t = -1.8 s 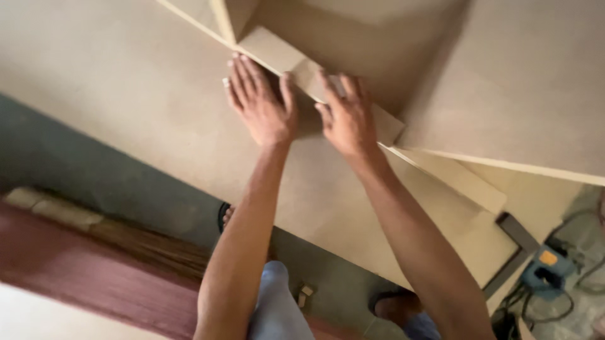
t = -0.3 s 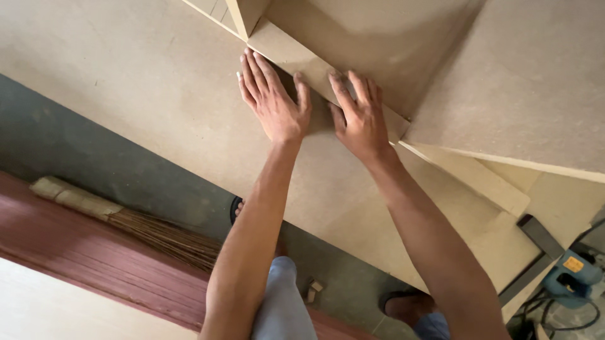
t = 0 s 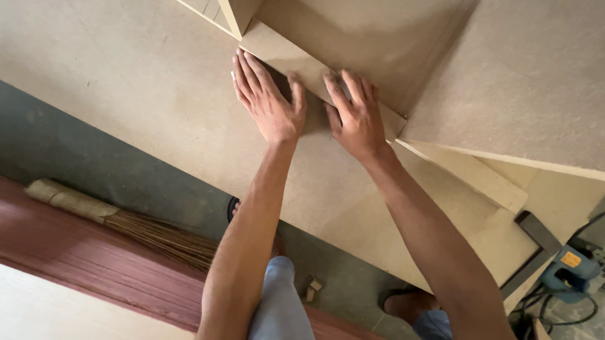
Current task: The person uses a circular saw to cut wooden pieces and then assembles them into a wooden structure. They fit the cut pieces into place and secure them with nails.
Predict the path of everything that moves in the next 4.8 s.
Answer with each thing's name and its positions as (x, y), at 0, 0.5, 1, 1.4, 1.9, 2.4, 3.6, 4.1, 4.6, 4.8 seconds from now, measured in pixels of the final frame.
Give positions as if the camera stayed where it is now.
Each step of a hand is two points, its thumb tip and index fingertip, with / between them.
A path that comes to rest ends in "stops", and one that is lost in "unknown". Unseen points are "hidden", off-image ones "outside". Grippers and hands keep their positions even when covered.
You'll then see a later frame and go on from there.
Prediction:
left hand: (291, 74)/(245, 51) (293, 74)/(251, 47) (296, 72)/(252, 49) (299, 70)/(251, 46) (302, 68)/(251, 43) (298, 68)/(244, 49) (300, 68)/(254, 47) (300, 68)/(253, 46) (299, 65)/(257, 43) (299, 64)/(257, 43)
right hand: (327, 106)/(326, 71) (346, 132)/(355, 111) (386, 145)/(387, 141) (386, 143)/(386, 142) (386, 142)/(385, 141) stops

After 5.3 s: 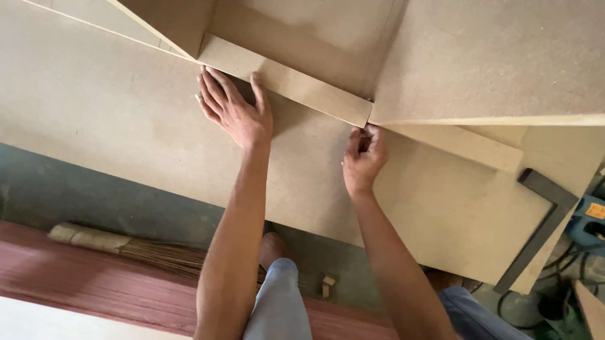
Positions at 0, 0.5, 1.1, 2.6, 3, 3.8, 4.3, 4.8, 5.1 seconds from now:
short MDF strip: (285, 81) (289, 79) (290, 77) (285, 79) (289, 79) (288, 88) (281, 103) (266, 103) (266, 103)
left hand: (256, 75)/(209, 67) (257, 74)/(209, 64) (255, 75)/(209, 66) (256, 75)/(205, 68) (291, 87)/(264, 53) (312, 116)/(292, 72) (295, 129)/(260, 94) (227, 173)/(229, 151) outside/(204, 294)
right hand: (356, 128)/(360, 129) (358, 128)/(362, 129) (357, 127)/(362, 128) (354, 127)/(359, 130) (356, 126)/(360, 127) (355, 128)/(355, 131) (344, 136)/(350, 133) (366, 167)/(364, 165) (404, 212)/(401, 213)

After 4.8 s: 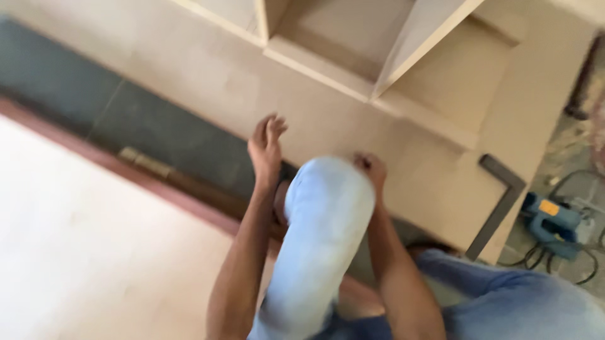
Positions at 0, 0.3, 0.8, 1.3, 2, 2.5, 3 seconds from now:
stick broom with wrapped handle: (194, 184) (194, 184) (194, 184) (194, 184) (194, 184) (155, 191) outside
left hand: (272, 124)/(274, 117) (256, 153)/(266, 137) (341, 247)/(343, 211) (399, 262)/(395, 236) (281, 324)/(259, 280) (172, 207)/(157, 210) outside
right hand: (356, 159)/(356, 159) (374, 148)/(372, 149) (378, 158)/(377, 160) (362, 191)/(359, 190) (268, 236)/(270, 223) (244, 261)/(242, 242) (299, 218)/(301, 211)

